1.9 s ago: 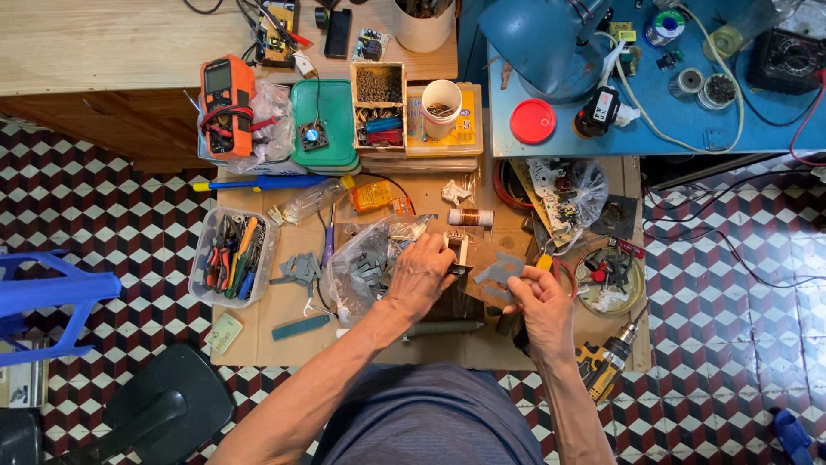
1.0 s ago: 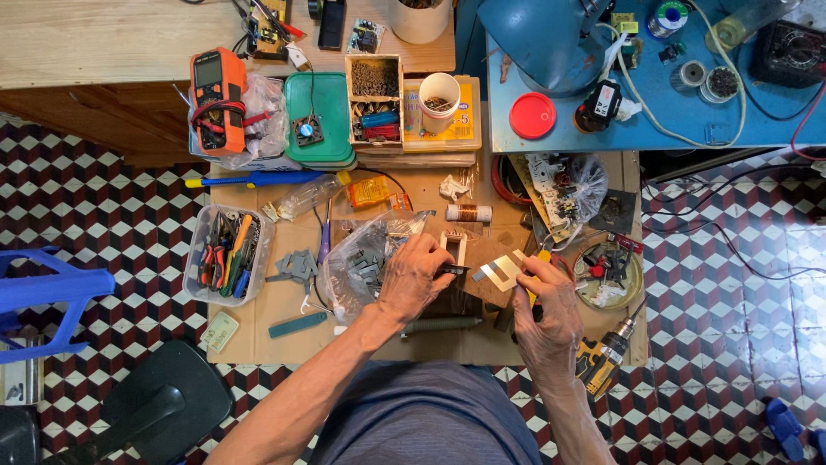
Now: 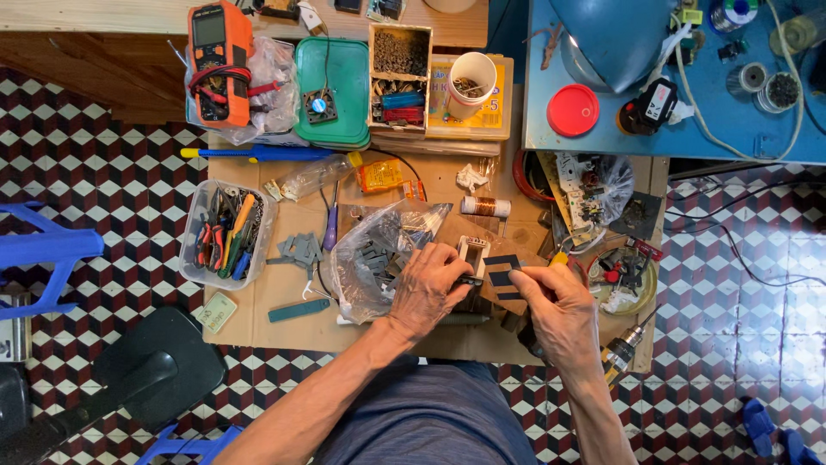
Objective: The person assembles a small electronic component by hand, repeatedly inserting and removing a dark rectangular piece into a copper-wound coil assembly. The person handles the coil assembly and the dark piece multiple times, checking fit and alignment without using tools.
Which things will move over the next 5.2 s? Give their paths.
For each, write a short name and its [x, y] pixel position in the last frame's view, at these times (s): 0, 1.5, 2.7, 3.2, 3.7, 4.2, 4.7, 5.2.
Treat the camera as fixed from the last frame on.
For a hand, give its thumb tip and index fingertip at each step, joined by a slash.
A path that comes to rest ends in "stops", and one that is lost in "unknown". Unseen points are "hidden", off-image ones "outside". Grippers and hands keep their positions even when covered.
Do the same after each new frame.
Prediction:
dark E-shaped steel lamination: [505, 276] [493, 259] hidden hidden hidden hidden hidden hidden
left hand: [467, 288]/[467, 270] [468, 286]/[467, 268] [468, 283]/[458, 240] [467, 284]/[462, 241] [466, 283]/[459, 256] [463, 281]/[459, 257] [462, 278]/[457, 251] [465, 278]/[468, 256]
right hand: [516, 278]/[517, 275] [501, 270]/[500, 257] [484, 278]/[482, 264] [481, 279]/[480, 271] [485, 290]/[480, 256] [501, 273]/[497, 262] [496, 272]/[494, 261] [494, 265]/[491, 261]

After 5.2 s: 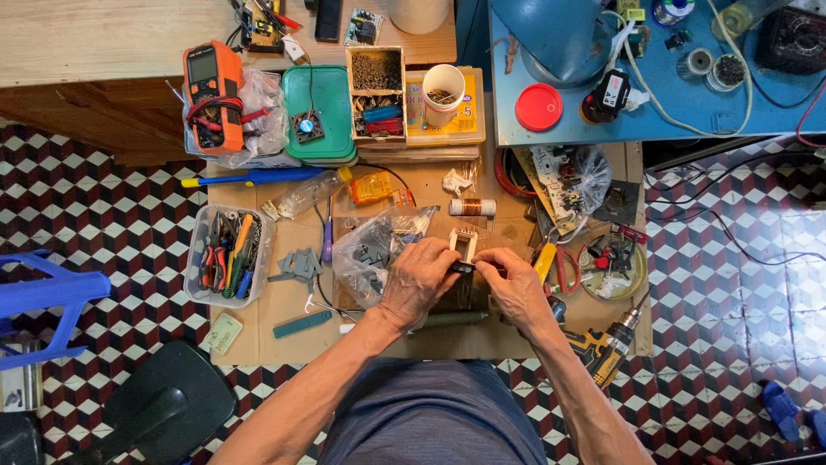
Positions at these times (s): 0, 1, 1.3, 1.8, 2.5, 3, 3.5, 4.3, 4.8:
copper-wound coil assembly: [462, 251] [471, 243] [461, 256] [324, 269] [328, 263] [397, 250] [441, 241] [449, 240] [452, 243]
dark E-shaped steel lamination: hidden hidden hidden hidden hidden [465, 260] [507, 240] [471, 237] [470, 240]
clear plastic bag of steel laminations: [374, 253] [374, 253] [374, 253] [385, 252] [391, 259] [379, 260] stops
left hand: [454, 277]/[454, 255] [465, 273]/[464, 260] [468, 264]/[465, 256] [306, 283]/[312, 274] [300, 273]/[316, 265] [379, 255]/[392, 246] [431, 247]/[443, 239] [443, 245]/[450, 243] [451, 244]/[456, 251]
right hand: [481, 264]/[479, 262] [513, 271]/[507, 259] [523, 265]/[511, 257] [405, 284]/[401, 280] [412, 276]/[414, 256] [482, 282]/[477, 272] [525, 257]/[525, 251] [487, 249]/[480, 244] [484, 248]/[474, 247]

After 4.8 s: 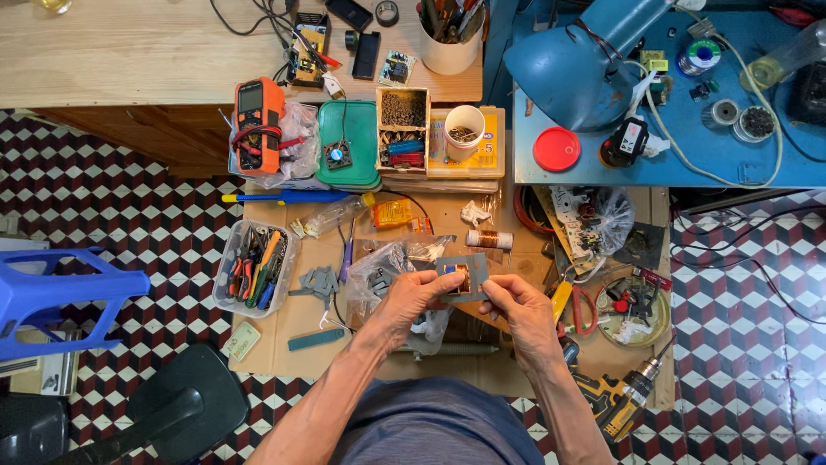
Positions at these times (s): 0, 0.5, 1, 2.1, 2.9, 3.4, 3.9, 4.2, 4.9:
copper-wound coil assembly: [458, 276] [463, 276] [466, 278] [465, 281] [472, 280] [473, 289] [473, 291] [472, 295] [454, 292]
left hand: [455, 277]/[462, 284] [460, 275]/[465, 288] [458, 276]/[466, 286] [466, 289]/[468, 292] [477, 287]/[483, 283] [476, 294]/[484, 293] [481, 304]/[487, 299] [481, 304]/[481, 302] [465, 298]/[470, 297]
right hand: [489, 284]/[480, 282] [493, 284]/[485, 282] [497, 287]/[489, 284] [489, 294]/[482, 284] [467, 309]/[493, 270] [468, 310]/[492, 276] [472, 312]/[495, 280] [470, 312]/[493, 284] [454, 311]/[473, 281]

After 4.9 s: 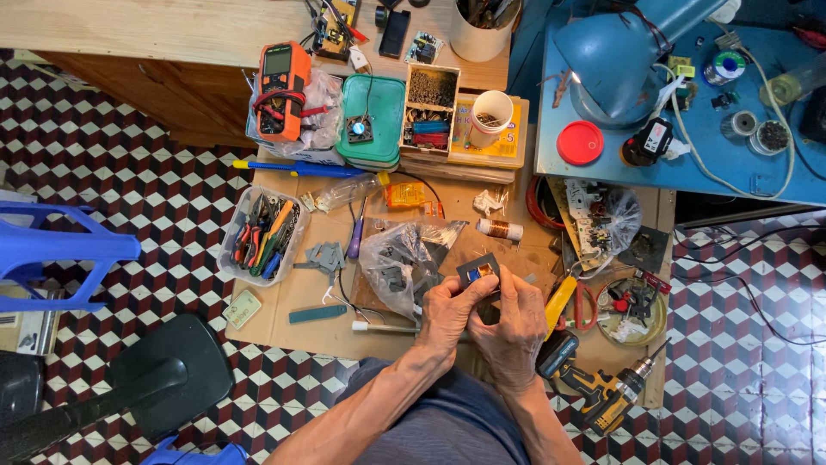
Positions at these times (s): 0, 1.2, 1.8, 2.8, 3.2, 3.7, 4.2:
copper-wound coil assembly: [479, 275] [341, 276] [354, 258] [443, 254] [484, 234] [496, 230] [483, 264]
thin dark steel lamination: hidden hidden hidden [482, 279] [489, 243] [497, 235] hidden
clear plastic bag of steel laminations: [400, 265] [409, 275] [418, 268] [424, 253] stops
left hand: [488, 282]/[491, 283] [314, 285]/[331, 278] [325, 263]/[349, 255] [411, 256]/[436, 252] [453, 248]/[469, 247] [463, 242]/[484, 241] [483, 261]/[487, 272]
right hand: [477, 293]/[503, 264] [390, 299]/[385, 270] [412, 306]/[413, 280] [460, 292]/[461, 289] [471, 257]/[496, 238] [485, 246]/[509, 231] [505, 275]/[501, 271]

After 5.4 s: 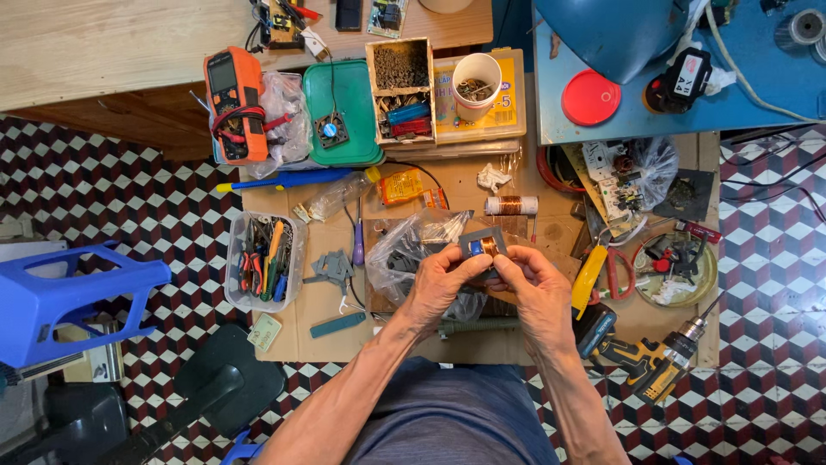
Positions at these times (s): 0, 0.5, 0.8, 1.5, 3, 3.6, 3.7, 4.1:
copper-wound coil assembly: [483, 252] [475, 246] [466, 236] [471, 239] [343, 281] [316, 264] [317, 264] [328, 267]
clear plastic bag of steel laminations: [413, 260] [413, 260] [413, 260] [413, 260] [438, 254] [419, 253] [419, 251] [418, 258]
left hand: [482, 259]/[490, 257] [439, 251]/[466, 241] [428, 243]/[448, 243] [437, 254]/[457, 245] [306, 289]/[324, 288] [281, 276]/[303, 271] [284, 277]/[303, 271] [294, 280]/[321, 265]
right hand: [502, 262]/[500, 252] [492, 279]/[495, 258] [513, 271]/[509, 260] [460, 268]/[479, 256] [447, 284]/[444, 272] [436, 281]/[441, 269] [436, 280]/[441, 268] [394, 313]/[385, 295]

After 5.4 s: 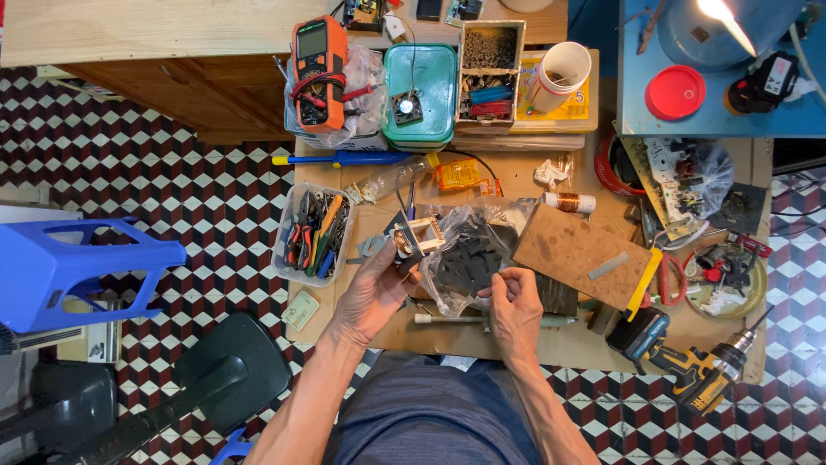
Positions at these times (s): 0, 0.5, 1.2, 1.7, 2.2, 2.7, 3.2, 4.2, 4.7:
copper-wound coil assembly: [416, 239] [490, 238] [533, 228] [565, 222] [577, 214] [584, 224] [586, 219] [553, 230] [550, 229]
dark E-shaped steel lamination: hidden [594, 245] [642, 208] [634, 219] [645, 290] [618, 295] [618, 280] [649, 250] [672, 235]
left hand: [386, 245]/[400, 244] [466, 240]/[481, 239] [533, 237]/[539, 233] [568, 252]/[567, 230] [585, 258]/[576, 238] [584, 268]/[579, 250] [579, 259]/[571, 235] [542, 257]/[548, 250] [534, 264]/[542, 253]
right hand: [497, 276]/[499, 275] [623, 251]/[618, 249] [667, 218]/[657, 209] [659, 236]/[664, 209] [648, 250]/[625, 247] [615, 263]/[606, 242] [613, 250]/[607, 235] [669, 245]/[656, 251] [684, 232]/[663, 231]

